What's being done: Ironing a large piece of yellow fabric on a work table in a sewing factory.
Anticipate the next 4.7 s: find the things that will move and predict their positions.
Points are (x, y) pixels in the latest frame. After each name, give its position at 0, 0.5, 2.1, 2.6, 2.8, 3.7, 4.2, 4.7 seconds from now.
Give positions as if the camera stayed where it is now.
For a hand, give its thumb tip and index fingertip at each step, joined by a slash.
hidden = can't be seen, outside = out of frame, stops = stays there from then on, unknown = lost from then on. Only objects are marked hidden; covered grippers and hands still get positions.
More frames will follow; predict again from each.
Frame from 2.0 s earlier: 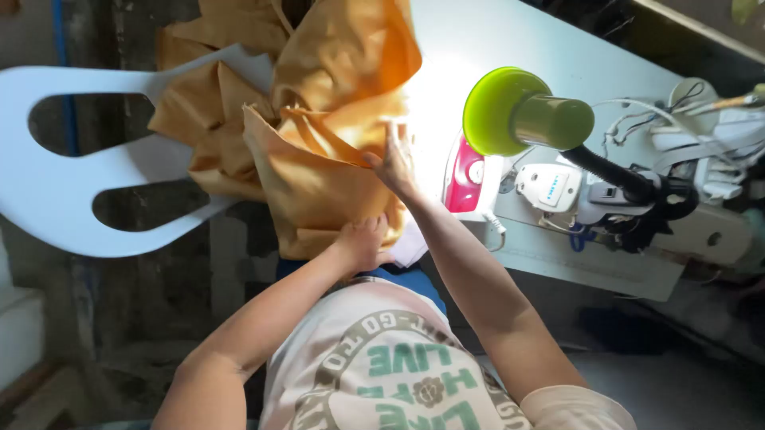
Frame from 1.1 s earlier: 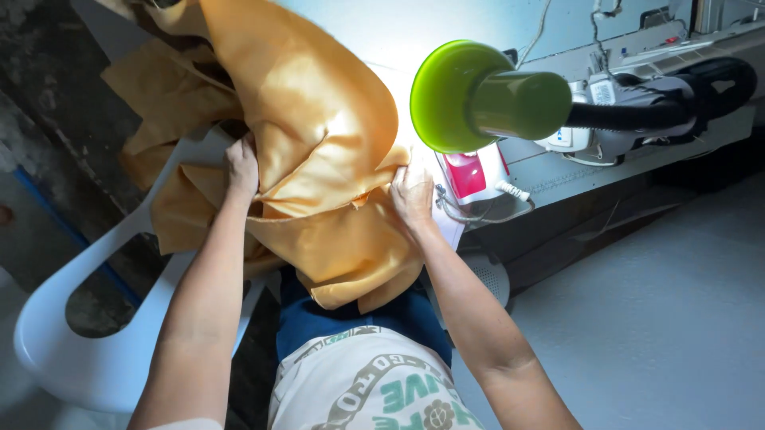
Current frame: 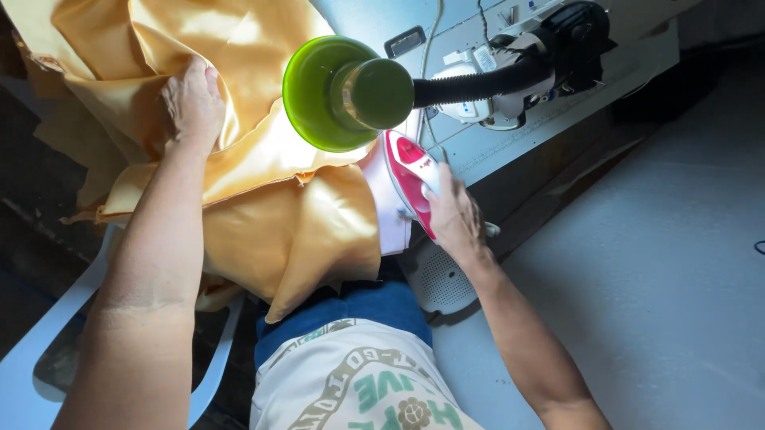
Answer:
large yellow satin fabric: (251, 149) (244, 149) (184, 155) (223, 189) (225, 198) (233, 180) (233, 190) (218, 168)
pink and white iron: (416, 179) (381, 142) (389, 168) stops
left hand: (212, 71)/(208, 77) (201, 66)/(202, 77) (251, 214)/(238, 190) (311, 248)/(295, 205) (318, 251)/(297, 208) (151, 67)/(98, 15) (267, 87)/(263, 94) (121, 51)/(73, 14)
right hand: (428, 195)/(441, 168) (387, 130)/(401, 105) (307, 146)/(308, 128) (334, 177)/(339, 159) (316, 245)/(328, 217) (296, 221)/(306, 177) (302, 217)/(305, 211) (286, 192)/(289, 146)

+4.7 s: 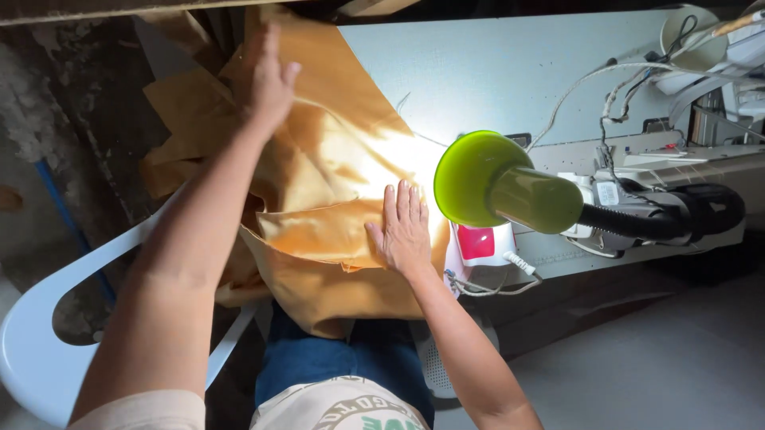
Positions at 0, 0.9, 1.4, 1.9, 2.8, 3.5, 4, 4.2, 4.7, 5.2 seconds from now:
large yellow satin fabric: (325, 185) (347, 178) (334, 175) (342, 171) (348, 198) (346, 220) (344, 222) (344, 223) (344, 227) (342, 216)
left hand: (298, 68)/(282, 32) (417, 84)/(432, 60) (294, 129)/(294, 136) (287, 75)/(285, 78) (359, 262)/(370, 239) (388, 270)/(400, 256) (385, 265)/(382, 266) (377, 268)/(379, 262) (364, 269)/(379, 250) (350, 274)/(366, 248)
right hand: (369, 226)/(390, 188) (365, 193)/(395, 163) (375, 177)/(409, 151) (387, 158)/(418, 131) (402, 232)/(399, 224) (409, 244)/(415, 246) (404, 256)/(410, 246) (397, 267)/(401, 251) (393, 256)/(398, 253) (387, 240)/(390, 236)

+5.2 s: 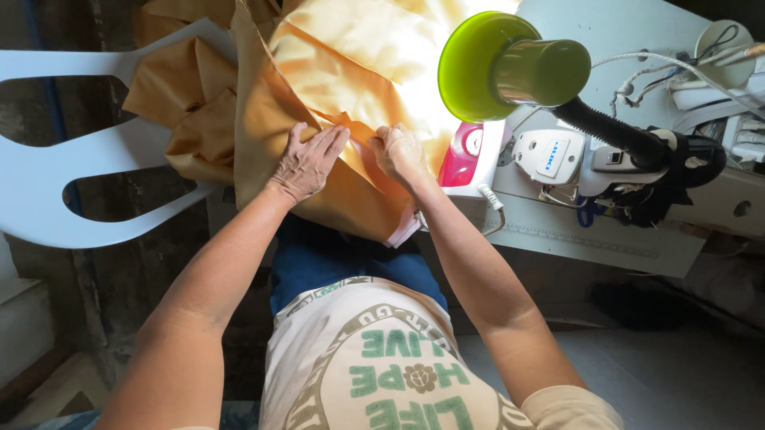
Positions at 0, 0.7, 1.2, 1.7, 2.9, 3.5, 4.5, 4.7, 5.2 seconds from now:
large yellow satin fabric: (335, 96) (329, 92) (320, 90) (326, 91) (328, 97) (330, 100) (327, 105) stops
left hand: (323, 156)/(348, 130) (318, 163)/(345, 125) (315, 164)/(335, 125) (349, 188)/(355, 140) (366, 156)/(351, 142) (382, 168)/(346, 128) (388, 177)/(348, 130) (390, 180)/(349, 129) (380, 178)/(332, 134)
right hand: (370, 144)/(374, 142) (401, 160)/(395, 150) (387, 158)/(390, 140) (367, 162)/(373, 150) (370, 201)/(381, 175) (388, 228)/(408, 198) (408, 187)/(400, 195) (411, 186)/(400, 198) (396, 186)/(395, 195)

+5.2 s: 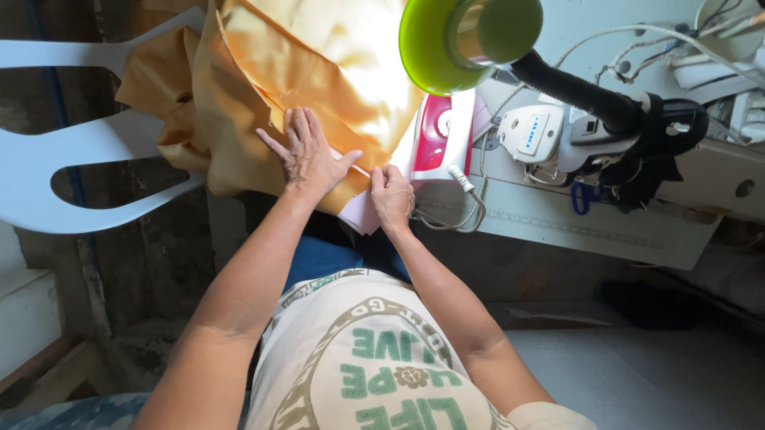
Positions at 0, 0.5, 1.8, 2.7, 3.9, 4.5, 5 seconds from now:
pink and white iron: (442, 134) (442, 134) (442, 134) (432, 187) (386, 178) (366, 164) (342, 148)
left hand: (359, 157)/(308, 111) (367, 164)/(309, 113) (358, 162)/(291, 114) (359, 170)/(292, 117) (331, 146)/(292, 114) (311, 128)/(296, 120) (278, 116)/(284, 109)
right hand: (378, 167)/(377, 177) (373, 175)/(386, 173) (348, 212)/(370, 172) (429, 190)/(439, 160) (378, 199)/(374, 165) (356, 183)/(352, 149) (324, 161)/(320, 124)

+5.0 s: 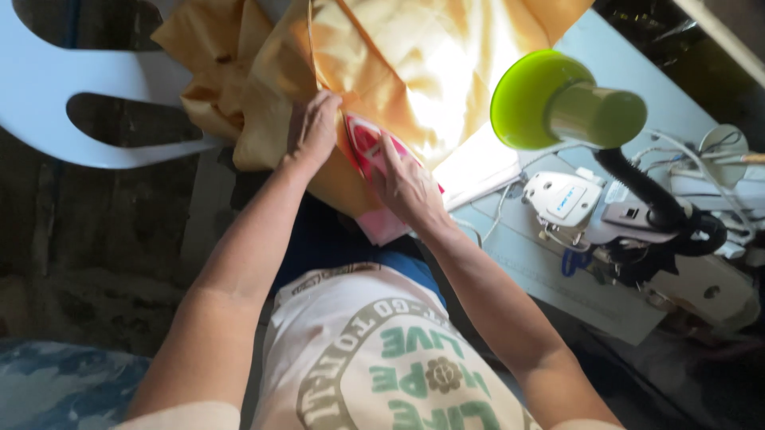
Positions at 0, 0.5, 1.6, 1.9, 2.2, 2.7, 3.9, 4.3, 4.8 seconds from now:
large yellow satin fabric: (359, 74) (369, 70) (377, 65) (377, 69) (374, 70) (369, 75) (362, 88) (363, 85) (366, 78)
pink and white iron: (380, 155) (373, 144) (375, 143) (380, 147) (378, 152) (373, 142) (400, 185) (437, 230) (475, 180)
left hand: (330, 108)/(338, 104) (330, 89)/(325, 72) (326, 80)/(318, 68) (326, 81)/(317, 68) (324, 81)/(316, 69) (326, 80)/(316, 67) (362, 128)/(328, 61) (363, 132)/(329, 59) (359, 119)/(328, 58)
right hand: (371, 165)/(378, 130) (363, 155)/(375, 123) (365, 141)/(378, 110) (373, 151)/(382, 117) (370, 155)/(384, 125) (367, 153)/(379, 121) (395, 195)/(409, 166) (449, 221)/(461, 201) (490, 154)/(531, 147)

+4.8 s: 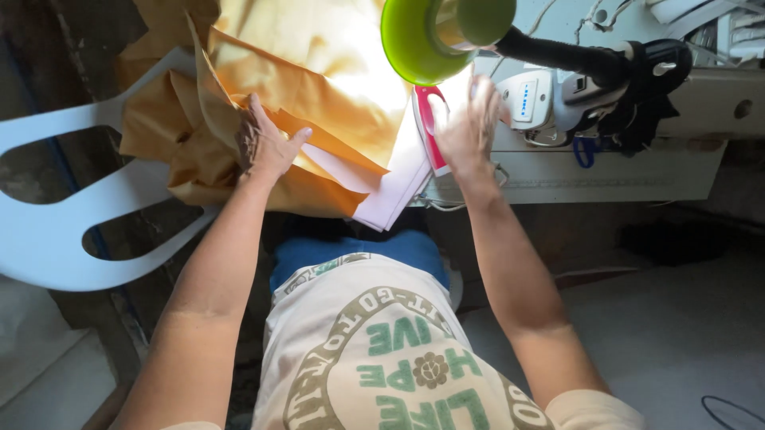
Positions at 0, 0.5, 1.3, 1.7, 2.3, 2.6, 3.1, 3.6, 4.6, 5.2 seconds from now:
left hand: (308, 128)/(251, 91) (286, 119)/(269, 88) (298, 161)/(302, 122) (314, 183)/(319, 133) (317, 186)/(320, 139) (341, 194)/(351, 144) (339, 197)/(351, 148) (336, 197)/(351, 150) (359, 188)/(366, 143) (361, 189)/(367, 143)
right hand: (433, 97)/(467, 69) (397, 166)/(395, 156) (410, 157)/(393, 168) (409, 155)/(375, 168) (366, 168)/(368, 162) (374, 154)/(372, 157) (372, 156)/(372, 159) (380, 162)/(380, 157) (375, 154)/(379, 151) (378, 149)/(384, 134)

